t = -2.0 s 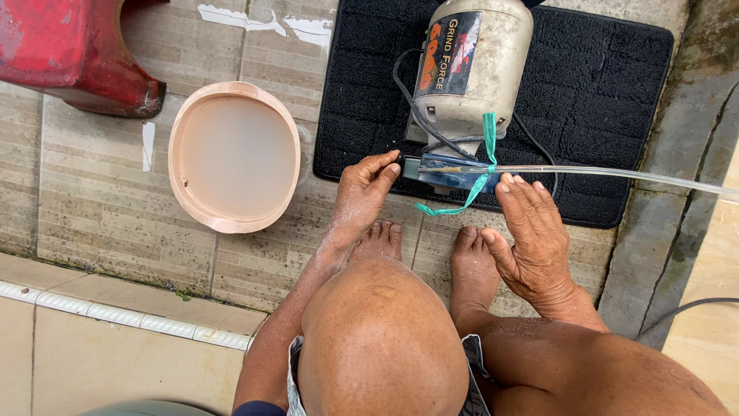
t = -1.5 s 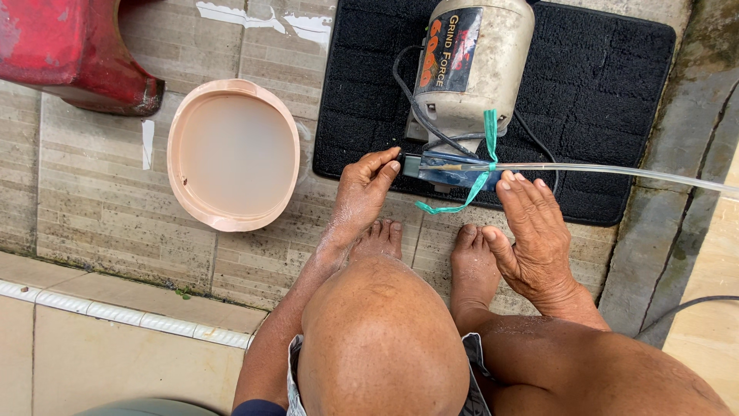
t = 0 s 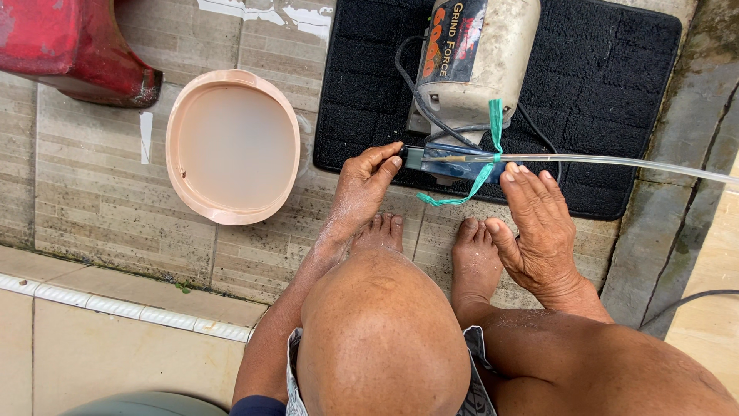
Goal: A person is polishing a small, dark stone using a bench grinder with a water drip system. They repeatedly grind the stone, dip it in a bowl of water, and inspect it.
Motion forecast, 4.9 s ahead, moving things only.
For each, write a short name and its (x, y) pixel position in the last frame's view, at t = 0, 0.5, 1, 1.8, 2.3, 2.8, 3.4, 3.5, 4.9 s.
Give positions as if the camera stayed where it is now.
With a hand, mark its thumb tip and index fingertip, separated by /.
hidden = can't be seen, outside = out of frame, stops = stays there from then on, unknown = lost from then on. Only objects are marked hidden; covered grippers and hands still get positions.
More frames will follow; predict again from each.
small dark stone: (401, 154) (388, 150) (340, 162) (250, 186) (235, 190) (235, 195) (253, 200) (258, 203) (361, 141)
left hand: (399, 159)/(403, 142) (381, 154)/(385, 129) (285, 143)/(282, 133) (242, 196)/(242, 165) (234, 202)/(215, 159) (228, 208)/(231, 180) (260, 221)/(249, 184) (262, 225)/(256, 185) (363, 152)/(357, 125)
right hand: (486, 219)/(502, 174) (487, 219)/(502, 174) (497, 215)/(509, 172) (517, 237)/(524, 195) (526, 276)/(529, 239) (515, 201)/(512, 162) (491, 211)/(503, 164) (487, 219)/(503, 163) (485, 220)/(497, 170)

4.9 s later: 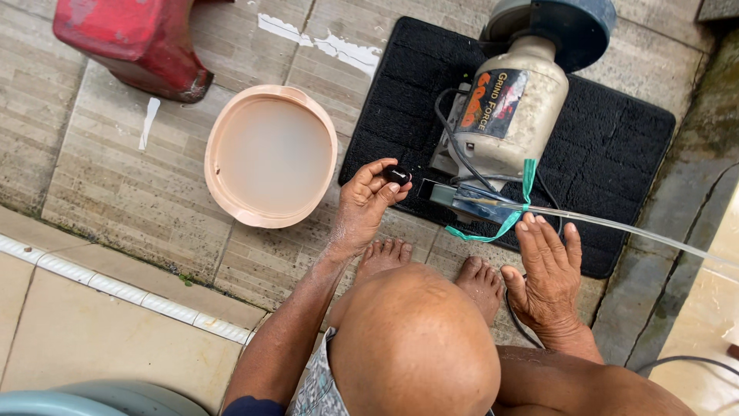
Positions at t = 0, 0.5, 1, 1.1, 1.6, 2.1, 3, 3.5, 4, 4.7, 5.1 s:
small dark stone: (396, 174) (421, 188) (426, 186) (427, 187) (428, 185) (427, 185) (417, 185) (417, 181) (428, 187) stops
left hand: (397, 185)/(395, 160) (418, 201)/(421, 175) (422, 197)/(426, 173) (423, 197)/(427, 173) (423, 197)/(429, 173) (422, 195)/(428, 171) (418, 196)/(416, 169) (416, 193)/(410, 165) (424, 197)/(429, 175) stops

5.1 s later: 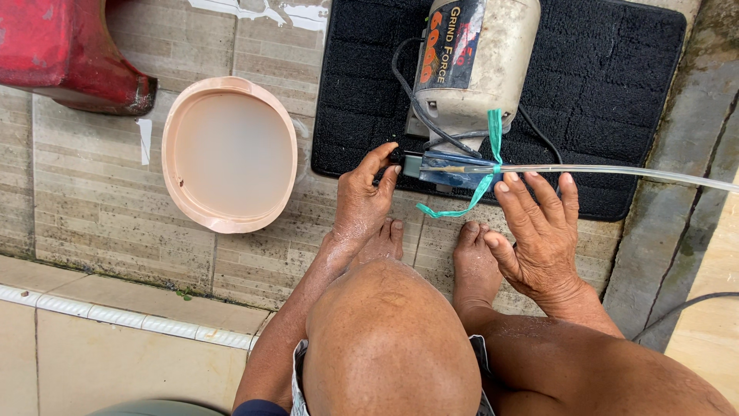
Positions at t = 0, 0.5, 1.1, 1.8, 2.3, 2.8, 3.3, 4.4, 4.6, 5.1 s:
small dark stone: (396, 156) (396, 156) (397, 155) (382, 149) (252, 172) (245, 174) (327, 166) (396, 158) stops
left hand: (394, 169)/(396, 144) (393, 168)/(396, 143) (394, 167)/(395, 142) (381, 164)/(374, 131) (257, 174)/(250, 165) (239, 184)/(239, 152) (329, 182)/(319, 142) (393, 172)/(393, 140) (394, 172)/(397, 140) (395, 170)/(400, 137)
right hand: (486, 236)/(497, 184) (486, 235)/(496, 185) (485, 236)/(496, 185) (487, 236)/(498, 185) (492, 228)/(501, 182) (494, 221)/(502, 176) (491, 228)/(498, 182) stops

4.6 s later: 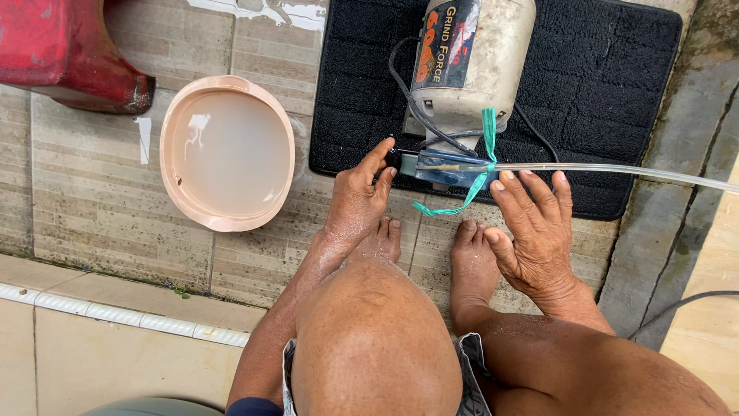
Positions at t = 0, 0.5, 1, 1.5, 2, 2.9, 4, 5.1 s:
small dark stone: (393, 158) (394, 155) (394, 156) (394, 155) (394, 156) (394, 153) (395, 152) (333, 157)
left hand: (390, 171)/(393, 140) (391, 169)/(396, 137) (392, 165)/(400, 136) (393, 166)/(399, 136) (392, 165)/(399, 135) (393, 164)/(397, 132) (392, 165)/(396, 134) (317, 146)/(324, 136)

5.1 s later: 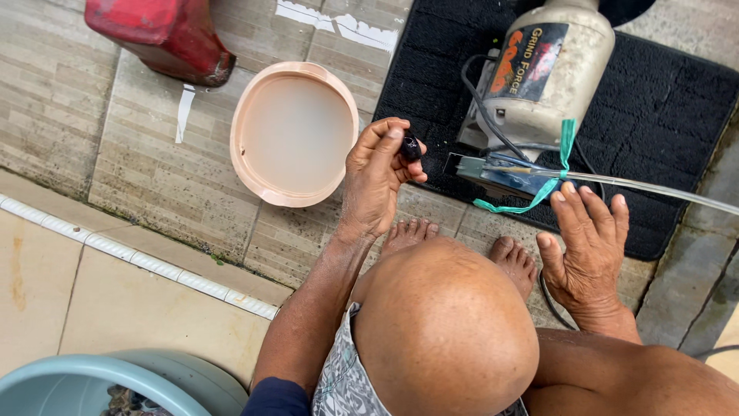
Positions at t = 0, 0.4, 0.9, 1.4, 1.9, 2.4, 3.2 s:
small dark stone: (410, 147) (413, 146) (426, 145) (430, 151) (426, 153) (438, 152) (453, 163)
left hand: (399, 134)/(404, 127) (399, 149)/(406, 128) (423, 155)/(422, 127) (429, 163)/(428, 136) (417, 157)/(429, 140) (428, 161)/(439, 143) (444, 169)/(452, 151)

